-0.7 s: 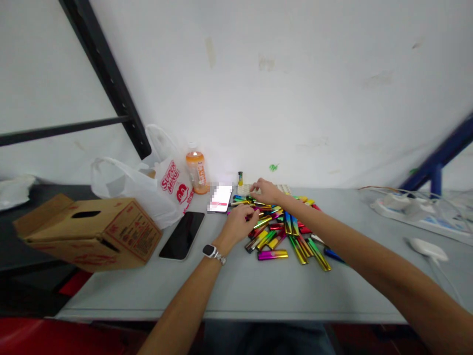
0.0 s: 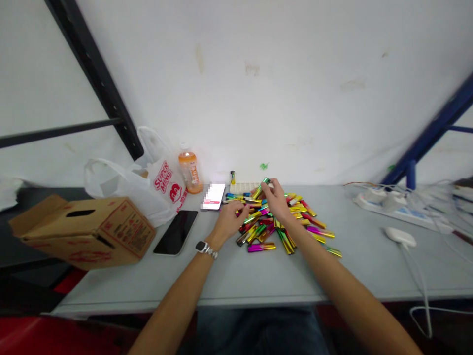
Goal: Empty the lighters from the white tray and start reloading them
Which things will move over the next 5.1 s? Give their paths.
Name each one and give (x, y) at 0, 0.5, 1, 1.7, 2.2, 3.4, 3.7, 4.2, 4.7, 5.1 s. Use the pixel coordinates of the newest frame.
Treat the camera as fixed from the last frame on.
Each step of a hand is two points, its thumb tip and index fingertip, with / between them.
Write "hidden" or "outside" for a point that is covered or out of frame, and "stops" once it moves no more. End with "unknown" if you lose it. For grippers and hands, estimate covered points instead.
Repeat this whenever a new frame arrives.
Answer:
green and gold lighter: (265, 182) (271, 206) (268, 209) (268, 211) (266, 212) (253, 192) (240, 182) (237, 179) stops
right hand: (261, 184)/(264, 186) (271, 191)/(267, 211) (267, 197)/(265, 213) (276, 193)/(262, 214) (265, 197)/(264, 217) (250, 192)/(252, 194) (241, 177)/(240, 174) (238, 175)/(237, 176) (239, 180)/(236, 172) (248, 199)/(252, 198)

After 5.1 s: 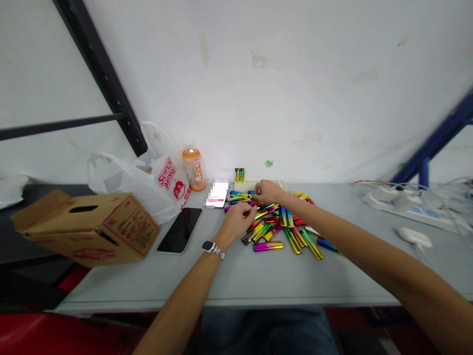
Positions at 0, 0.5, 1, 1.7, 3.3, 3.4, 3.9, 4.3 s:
green and gold lighter: (258, 191) (262, 185) (259, 194) (268, 206) (263, 205) (264, 201) (249, 176) (246, 175)
left hand: (257, 207)/(251, 221) (252, 200)/(252, 207) (263, 191)/(261, 191) (264, 193)/(264, 216) unknown
right hand: (253, 196)/(257, 195) (259, 192)/(262, 195) (262, 206)/(260, 203) (272, 202)/(273, 214) (262, 204)/(262, 201) (264, 197)/(264, 194) (250, 172)/(248, 171) (249, 172)/(248, 173)

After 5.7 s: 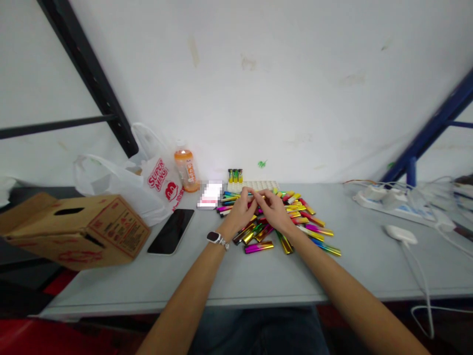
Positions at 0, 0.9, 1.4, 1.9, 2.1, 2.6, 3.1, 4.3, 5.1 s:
magenta and gold lighter: (252, 198) (248, 203) (249, 205) (247, 205) (250, 204) (259, 201) (255, 187) (244, 176) (245, 175)
left hand: (259, 197)/(256, 194) (257, 195)/(250, 211) (258, 198)/(250, 214) (256, 197)/(249, 213) (257, 199)/(251, 214) (254, 196)/(260, 208) (247, 194)/(245, 188) (246, 199)/(246, 204) (246, 200)/(246, 205)
right hand: (256, 195)/(255, 198) (258, 198)/(260, 207) (257, 199)/(260, 209) (258, 199)/(261, 210) (257, 199)/(262, 211) (255, 199)/(260, 207) (256, 182)/(259, 180) (247, 172)/(242, 170) (251, 196)/(248, 190)

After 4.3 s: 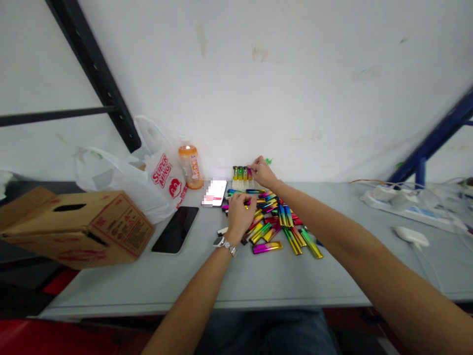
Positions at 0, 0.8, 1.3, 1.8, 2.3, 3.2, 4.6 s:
blue and gold lighter: (253, 191) (255, 188) (257, 178) (279, 198) (280, 200) (279, 200) (256, 173)
right hand: (253, 170)/(247, 168) (257, 195)/(254, 189) (254, 182)/(254, 180) (277, 184)/(270, 199) (276, 188)/(273, 206) (276, 189)/(274, 204) (256, 171)/(256, 170)

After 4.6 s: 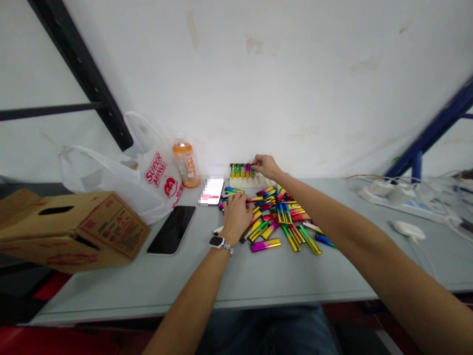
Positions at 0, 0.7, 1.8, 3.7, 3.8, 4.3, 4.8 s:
magenta and gold lighter: hidden hidden (274, 190) hidden (275, 193) (265, 174) (260, 170)
left hand: (250, 204)/(252, 203) (241, 204)/(247, 200) (242, 196)/(246, 195) (252, 199)/(252, 202) stops
right hand: (253, 168)/(253, 167) (257, 180)/(253, 165) (269, 182)/(264, 197) unknown

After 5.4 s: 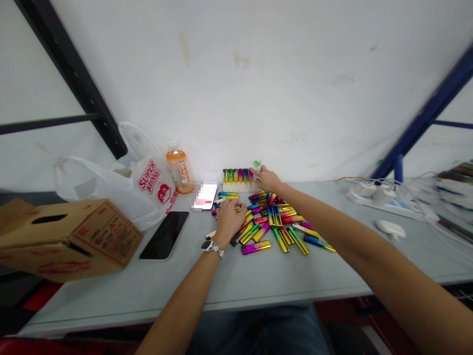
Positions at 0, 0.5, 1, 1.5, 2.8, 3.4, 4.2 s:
blue and gold lighter: hidden (254, 202) (247, 196) (247, 206) (245, 207) (245, 207) (257, 197)
left hand: (244, 205)/(243, 209) (242, 206)/(243, 208) (244, 198)/(240, 194) (258, 201)/(255, 213) (256, 201)/(248, 216) (253, 202)/(248, 212) (260, 204)/(255, 190)
right hand: (257, 179)/(250, 169) (257, 209)/(252, 205) (248, 202)/(245, 200) (257, 211)/(252, 200) (259, 216)/(254, 213) (256, 212)/(255, 212) (260, 191)/(261, 190)

